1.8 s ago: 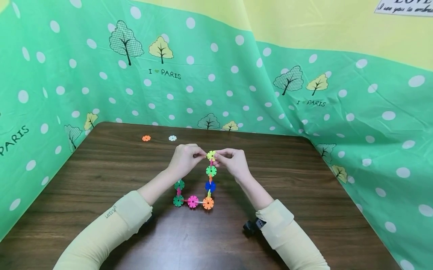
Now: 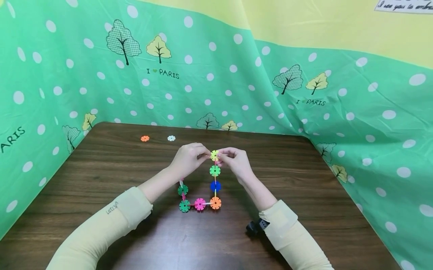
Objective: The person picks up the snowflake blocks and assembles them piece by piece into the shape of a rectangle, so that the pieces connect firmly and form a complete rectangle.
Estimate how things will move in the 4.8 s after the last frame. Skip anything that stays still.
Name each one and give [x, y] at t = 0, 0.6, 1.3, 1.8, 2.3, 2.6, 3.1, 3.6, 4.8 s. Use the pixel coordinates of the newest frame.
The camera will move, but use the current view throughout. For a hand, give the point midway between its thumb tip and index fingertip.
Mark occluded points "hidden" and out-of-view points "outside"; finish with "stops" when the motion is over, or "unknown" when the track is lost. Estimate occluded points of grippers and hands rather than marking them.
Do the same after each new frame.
orange snowflake block: [145, 139] [145, 139] [145, 139] [145, 139] [145, 139] [147, 144] [149, 150] [153, 146] [182, 142]
left hand: [217, 157] [199, 144] [170, 135] [158, 139] [155, 142] [155, 145] [156, 149] [160, 146] [189, 139]

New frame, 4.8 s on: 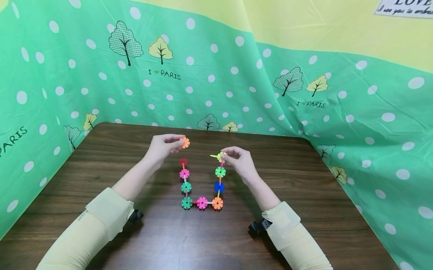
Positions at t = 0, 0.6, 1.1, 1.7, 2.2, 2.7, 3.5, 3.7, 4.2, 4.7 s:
orange snowflake block: [185, 143] [198, 149] [203, 151] [206, 153] [208, 155] stops
left hand: [190, 139] [204, 146] [210, 149] [212, 151] [214, 153] [211, 150] [188, 138] [185, 139] [181, 142] [179, 145]

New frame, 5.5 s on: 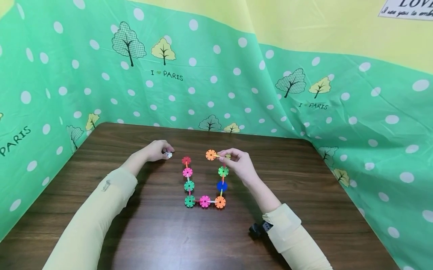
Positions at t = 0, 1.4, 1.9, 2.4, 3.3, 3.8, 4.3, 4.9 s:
multicolored snowflake block assembly: [205, 182] [206, 183] [206, 183] [207, 182] [207, 176] [207, 174] [207, 172] [206, 167]
white snowflake block: [168, 154] [171, 154] [183, 150] [194, 152] [203, 148] [206, 150] stops
left hand: [177, 155] [179, 153] [189, 147] [199, 149] [207, 145] [210, 145] [212, 146] [214, 147]
right hand: [226, 158] [227, 157] [225, 157] [224, 157] [224, 153] [224, 148] stops

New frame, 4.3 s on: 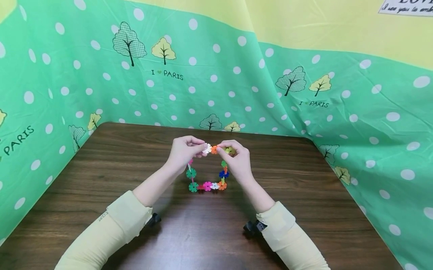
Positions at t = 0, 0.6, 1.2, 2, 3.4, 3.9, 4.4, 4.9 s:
left hand: [212, 144] [214, 145] [209, 144] [190, 142] [198, 145] [200, 148] stops

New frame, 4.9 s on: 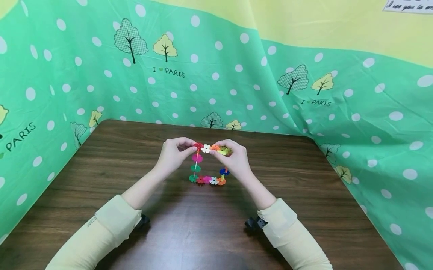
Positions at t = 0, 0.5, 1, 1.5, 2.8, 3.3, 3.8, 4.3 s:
multicolored snowflake block assembly: [210, 165] [211, 163] [218, 150] [219, 144] [212, 151] [212, 153] [208, 160] [207, 161]
orange snowflake block: [215, 148] [215, 150] [227, 136] [235, 131] [233, 149] [232, 152] [228, 158] [225, 161]
white snowflake block: [206, 149] [208, 148] [221, 133] [230, 127] [234, 142] [233, 145] [227, 152] [225, 154]
yellow snowflake block: [222, 151] hidden hidden hidden [235, 156] [233, 160] [229, 166] [225, 168]
left hand: [203, 147] [203, 147] [199, 152] [196, 154] [191, 136] [194, 139] [193, 145] [192, 148]
right hand: [219, 149] [221, 148] [235, 133] [243, 129] [244, 150] [242, 153] [237, 159] [234, 161]

